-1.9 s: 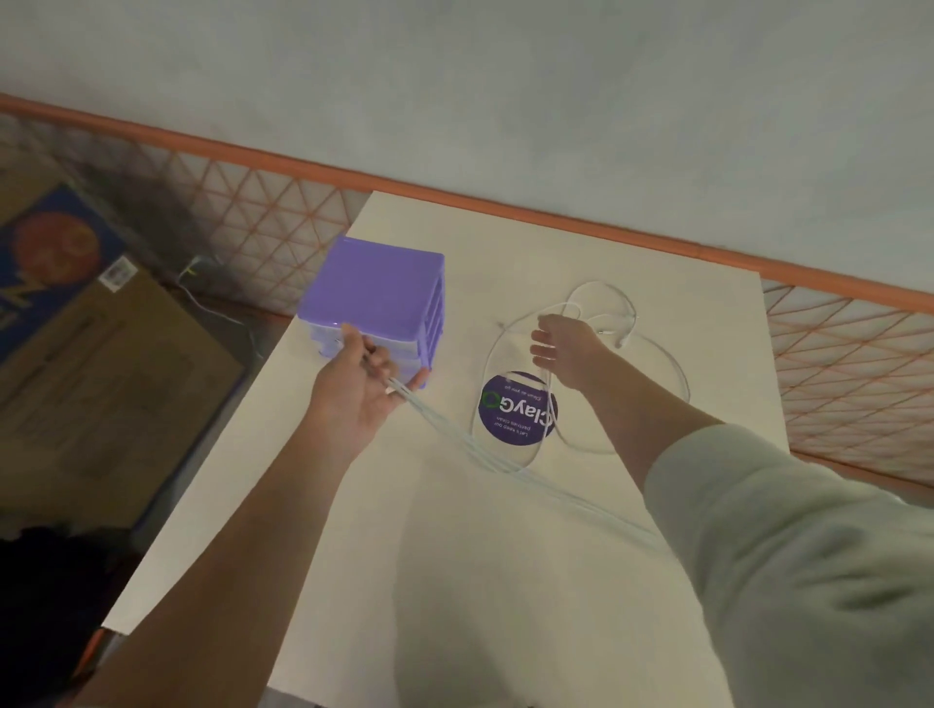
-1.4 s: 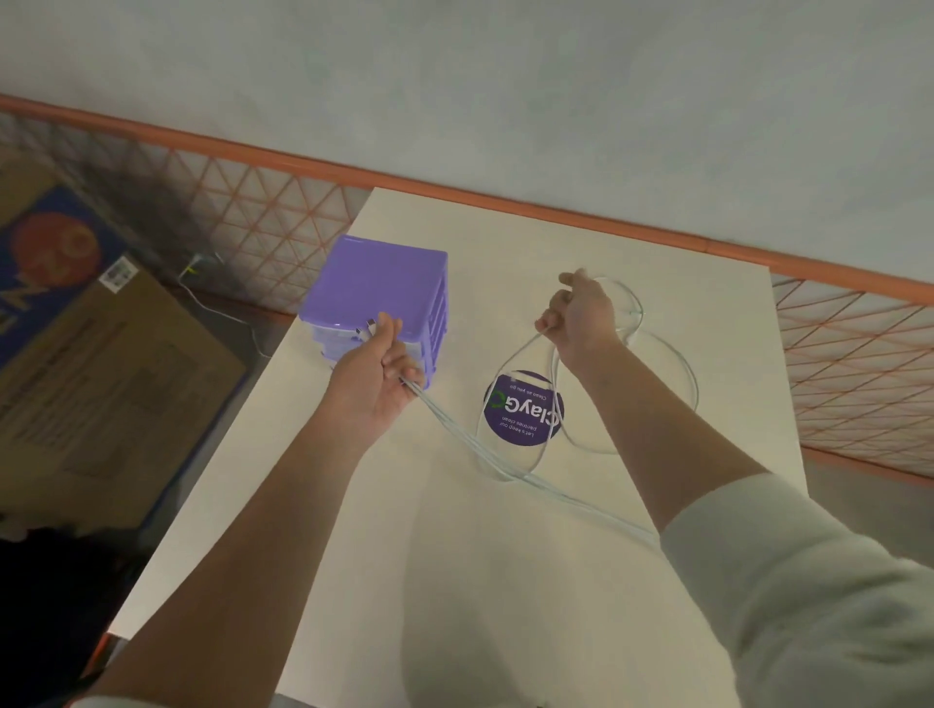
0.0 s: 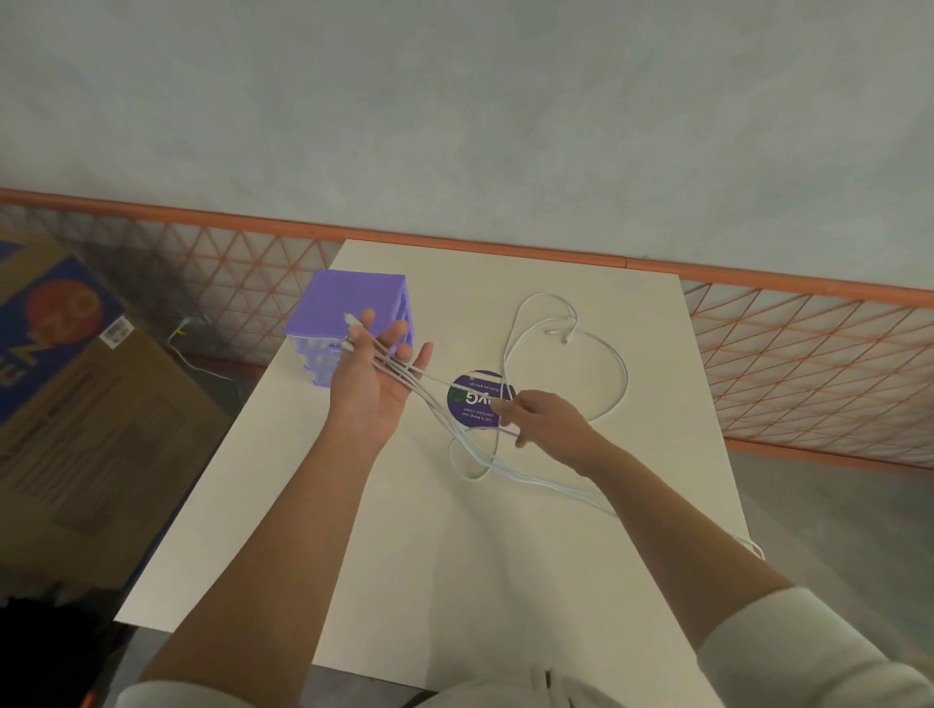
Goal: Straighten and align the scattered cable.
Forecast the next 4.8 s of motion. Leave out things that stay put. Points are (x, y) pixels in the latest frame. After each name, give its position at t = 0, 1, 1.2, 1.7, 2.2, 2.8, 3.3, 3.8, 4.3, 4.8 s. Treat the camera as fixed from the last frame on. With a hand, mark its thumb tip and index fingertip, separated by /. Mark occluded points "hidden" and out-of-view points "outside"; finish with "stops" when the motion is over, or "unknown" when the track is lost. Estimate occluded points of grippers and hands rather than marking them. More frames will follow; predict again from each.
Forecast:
bundle of white cables: (504, 470) (508, 489) (509, 494) (504, 486) (509, 514) (516, 515) (518, 495) (520, 508) (530, 509) (534, 516)
white charging cable: (489, 431) (516, 454) (524, 462) (571, 470) (490, 419) (486, 381) (479, 361) (486, 291) (527, 380) (542, 427)
left hand: (363, 320)/(381, 311) (346, 358)/(364, 346) (348, 360)/(362, 350) (300, 361)/(320, 390) (409, 356)/(401, 384) (481, 378)/(472, 396) (401, 347)/(394, 365) (392, 365)/(380, 387) (367, 369)/(367, 387) (382, 391)/(375, 410)
right hand: (494, 401)/(508, 428) (533, 447)/(564, 489) (535, 456)/(542, 481) (593, 447)/(620, 495) (499, 416)/(493, 427) (493, 386)/(486, 379) (541, 394)/(538, 397) (559, 278)/(543, 283) (583, 382)/(606, 404) (663, 433)/(653, 458)

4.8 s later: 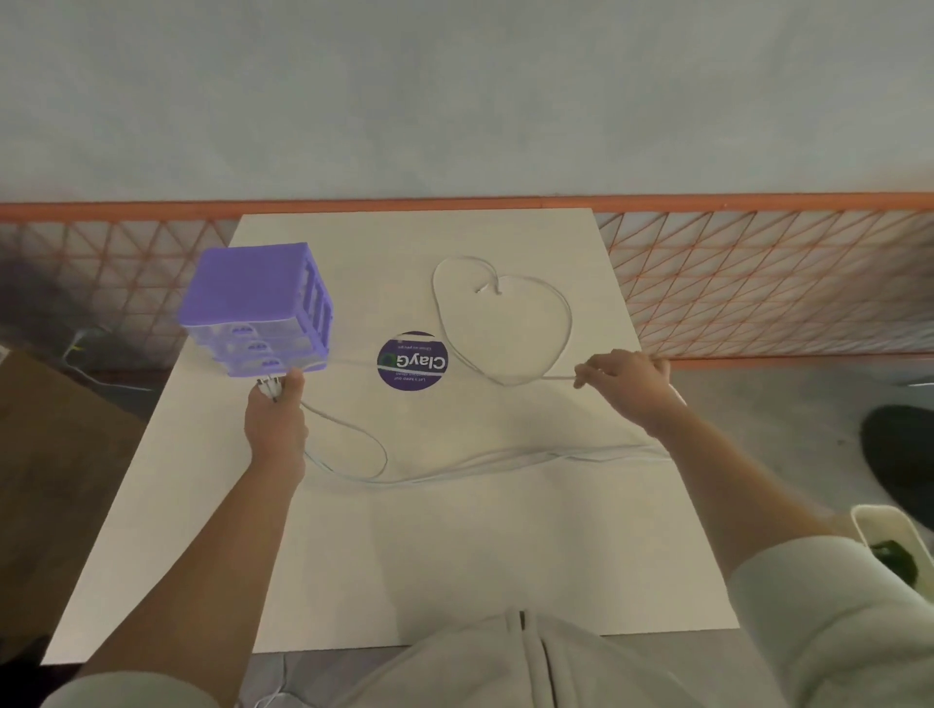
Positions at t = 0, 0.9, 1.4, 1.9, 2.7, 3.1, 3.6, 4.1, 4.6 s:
bundle of white cables: (474, 463) (472, 466) (467, 465) (447, 460) (453, 406) (463, 438) (525, 403) (522, 405) (544, 383)
white charging cable: (467, 375) (449, 383) (471, 425) (505, 477) (566, 360) (614, 376) (602, 380) (618, 383) hidden
left hand: (295, 368)/(291, 389) (408, 380)/(398, 388) (300, 341)/(296, 374) (252, 338)/(269, 367) (212, 344)/(234, 364) (305, 335)/(297, 362) (521, 401)/(515, 400) (534, 403)/(519, 414) (480, 376)/(467, 389)
right hand: (582, 361)/(576, 386) (446, 388)/(438, 357) (485, 381)/(497, 392) (467, 406)/(465, 409) (499, 393)/(526, 433) (553, 385)/(574, 433) (536, 374)/(548, 418) (540, 397)/(584, 425) (605, 393)/(650, 407)

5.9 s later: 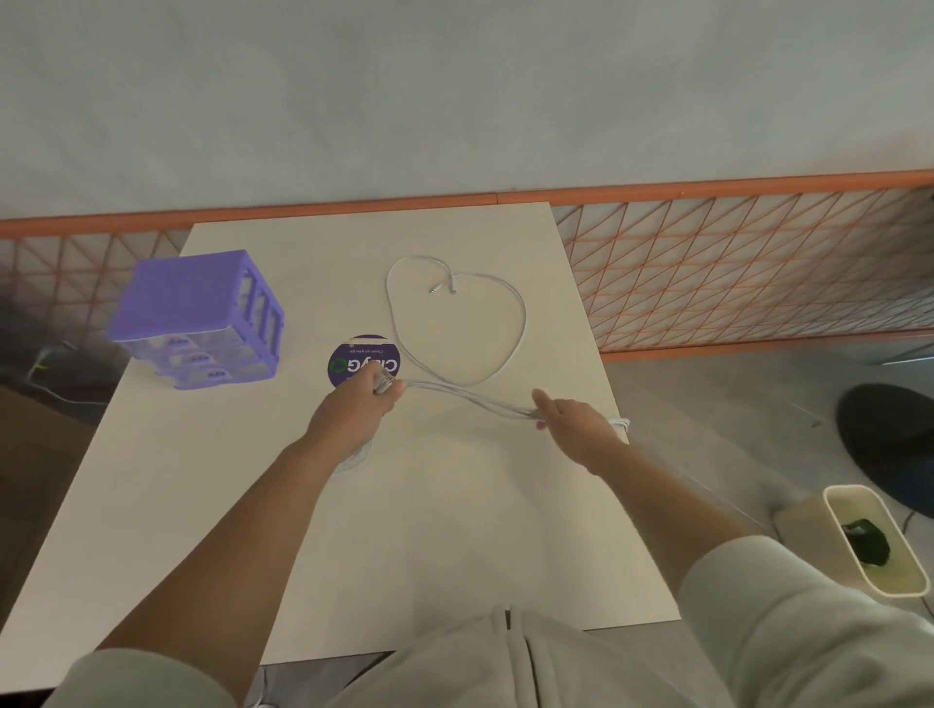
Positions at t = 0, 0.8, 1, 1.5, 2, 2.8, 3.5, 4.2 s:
bundle of white cables: (467, 396) (416, 427) (409, 433) (377, 405) (360, 396) (388, 431) (402, 437) (402, 429)
white charging cable: (470, 384) (470, 384) (470, 384) (470, 384) (425, 365) (387, 302) (444, 374) (478, 378)
left hand: (400, 380)/(382, 394) (304, 350)/(317, 363) (200, 347)/(217, 359) (189, 298)/(206, 306) (227, 283)/(226, 304) (306, 294)/(330, 305) (303, 301)/(314, 303) (241, 284)/(270, 277)
right hand: (536, 391)/(541, 431) (480, 384)/(496, 412) (528, 395)/(544, 432) (472, 391)/(482, 413) (408, 364)/(422, 350) (345, 283)/(341, 298) (445, 370)/(442, 383) (385, 373)/(381, 388)

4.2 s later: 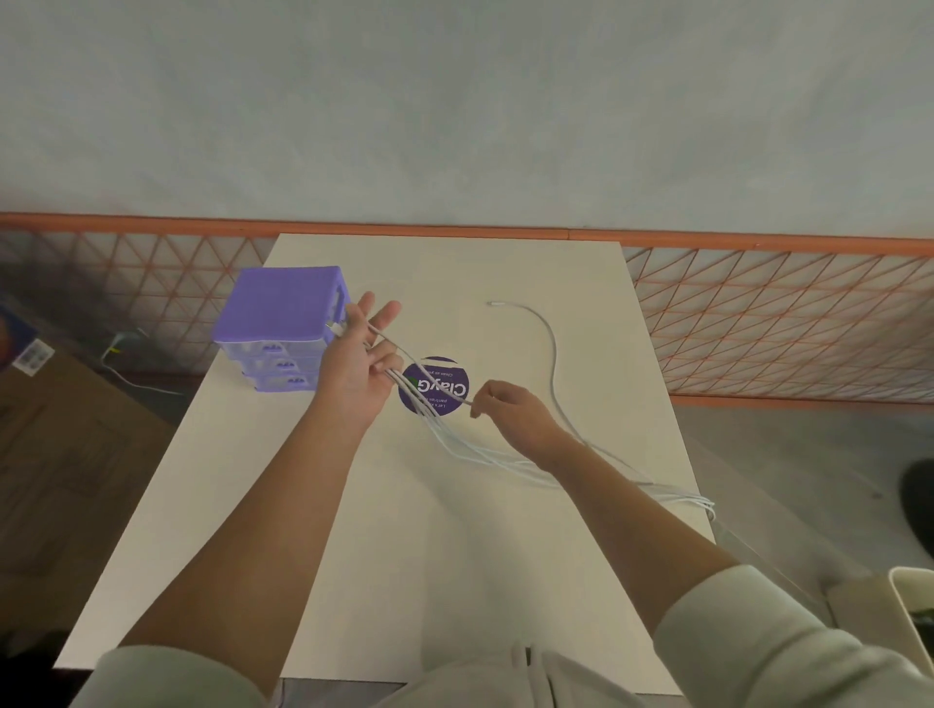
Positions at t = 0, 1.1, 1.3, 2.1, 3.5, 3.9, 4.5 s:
bundle of white cables: (489, 460) (458, 452) (434, 426) (413, 401) (458, 429) (453, 435) (505, 422)
white charging cable: (562, 416) (548, 413) (552, 430) (560, 440) (561, 401) (563, 399) (562, 387)
left hand: (356, 305)/(380, 299) (276, 317)/(325, 345) (285, 322)/(320, 347) (286, 325)/(301, 342) (243, 373)/(256, 381) (282, 345)/(278, 361) (502, 428)/(501, 412)
right hand: (477, 402)/(473, 417) (466, 409)/(470, 448) (417, 433)/(446, 412) (418, 386)/(408, 402) (529, 417)/(544, 461) (529, 412)/(523, 451) (519, 416)/(507, 441)

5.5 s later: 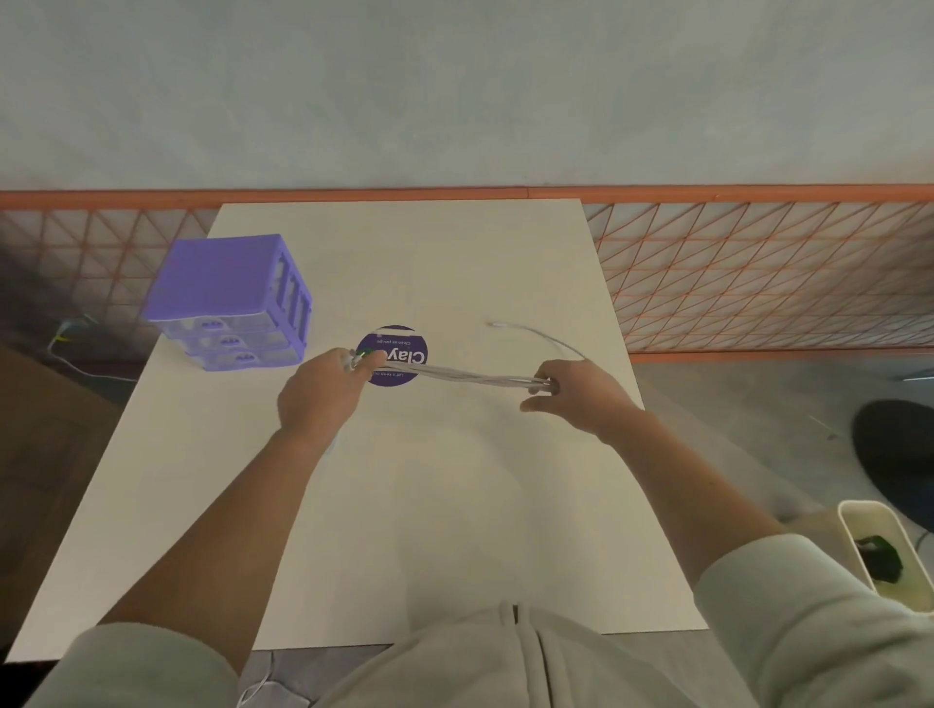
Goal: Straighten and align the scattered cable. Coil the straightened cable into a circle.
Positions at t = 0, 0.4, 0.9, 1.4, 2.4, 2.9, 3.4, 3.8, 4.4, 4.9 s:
bundle of white cables: (460, 375) (437, 378) (427, 359) (434, 362) (426, 389) (388, 370) (430, 353) (405, 396) (406, 398) (417, 396)
white charging cable: (562, 346) (543, 356) hidden hidden hidden hidden hidden hidden hidden hidden
left hand: (375, 348)/(354, 378) (313, 354)/(302, 388) (276, 351)/(275, 384) (281, 351)/(276, 384) (294, 352)/(287, 383) (312, 342)/(300, 372) (379, 328)/(365, 362) (266, 304)/(267, 344) (160, 360)/(185, 395) (172, 341)/(192, 375)
right hand: (521, 402)/(543, 398) (544, 393)/(547, 395) (565, 370)/(577, 386) (599, 328)/(627, 372) (469, 362)/(465, 365) (407, 374)/(442, 396) (471, 342)/(481, 385) (518, 340)/(533, 376) (554, 379)/(569, 399) (289, 372)/(310, 396)

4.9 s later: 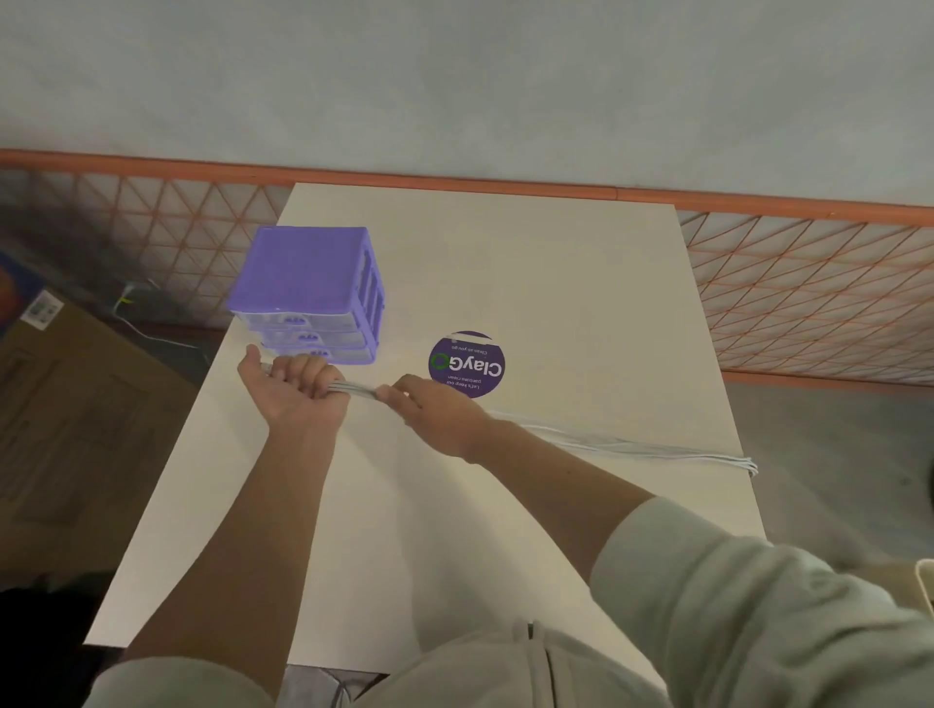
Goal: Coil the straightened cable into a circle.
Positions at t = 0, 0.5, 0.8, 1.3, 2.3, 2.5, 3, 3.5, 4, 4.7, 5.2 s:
bundle of white cables: (511, 423) (379, 396) (368, 403) (388, 363) (480, 358) (496, 352) (490, 384) (507, 372) (509, 345) (516, 359) (507, 361)
left hand: (263, 342)/(284, 382) (279, 349)/(273, 364) (323, 332)/(342, 352) (382, 344)/(343, 395) (324, 288)/(339, 311) (340, 281)/(358, 311) (471, 316)/(484, 356) (499, 322)/(505, 367) (480, 292)/(481, 342) (477, 319)/(497, 348) (464, 307)/(465, 353)
right hand: (381, 387)/(395, 411) (383, 391)/(400, 420) (378, 394)/(402, 419) (400, 348)/(418, 382) (537, 386)/(548, 395) (565, 385)/(576, 410) (505, 388)/(544, 415) (509, 343)/(546, 364) (506, 294)/(529, 303) (510, 303)/(494, 308) (508, 305)/(516, 311)

